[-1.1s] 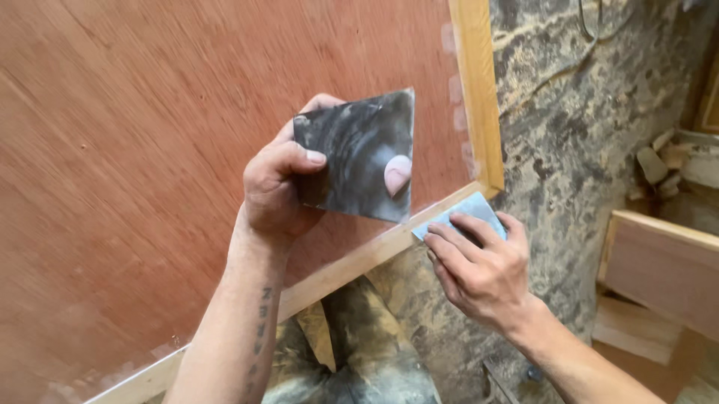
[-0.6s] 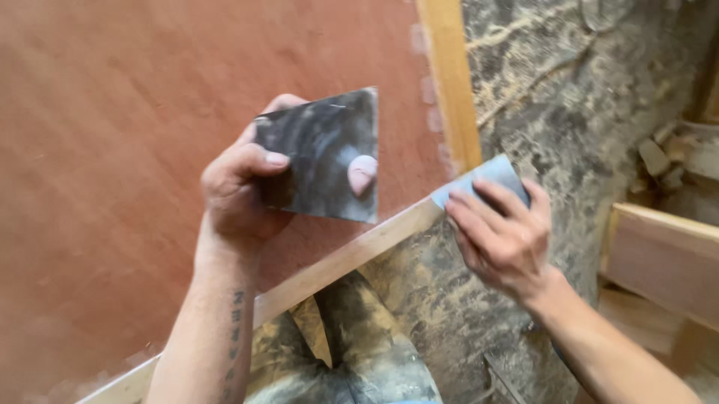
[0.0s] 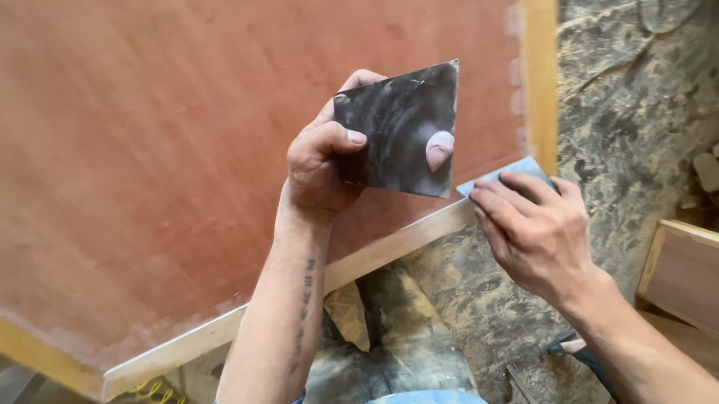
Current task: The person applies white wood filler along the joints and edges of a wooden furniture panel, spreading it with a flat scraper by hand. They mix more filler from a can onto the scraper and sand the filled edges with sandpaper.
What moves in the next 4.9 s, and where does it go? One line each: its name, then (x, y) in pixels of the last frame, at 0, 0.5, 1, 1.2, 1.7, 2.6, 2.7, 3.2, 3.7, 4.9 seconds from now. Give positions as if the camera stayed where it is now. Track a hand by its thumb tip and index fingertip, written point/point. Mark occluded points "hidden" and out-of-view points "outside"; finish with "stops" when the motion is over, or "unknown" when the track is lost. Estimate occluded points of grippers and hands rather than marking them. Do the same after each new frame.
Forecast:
dark metal scraper with filler blob: (401, 130) (235, 201) (249, 193) (255, 189) (256, 189) (134, 251) (139, 266) (316, 346) (495, 315) (480, 102)
small blue-grey metal scraper: (508, 184) (420, 239) (428, 238) (407, 248) (382, 251) (337, 297) (340, 322) outside (627, 368) (530, 206)
left hand: (341, 138)/(376, 92) (175, 215)/(213, 160) (198, 199)/(233, 150) (204, 194)/(237, 148) (208, 194)/(236, 151) (77, 276)/(97, 214) (83, 289)/(105, 228) (278, 363)/(298, 306) (448, 326)/(474, 259) (442, 106)/(468, 69)
right hand: (467, 218)/(465, 202) (395, 267)/(387, 247) (403, 253)/(398, 239) (386, 266)/(381, 249) (362, 283)/(356, 264) (315, 320)/(312, 304) (323, 333)/(320, 315) outside/(419, 360) outside/(607, 387) (503, 228)/(510, 206)

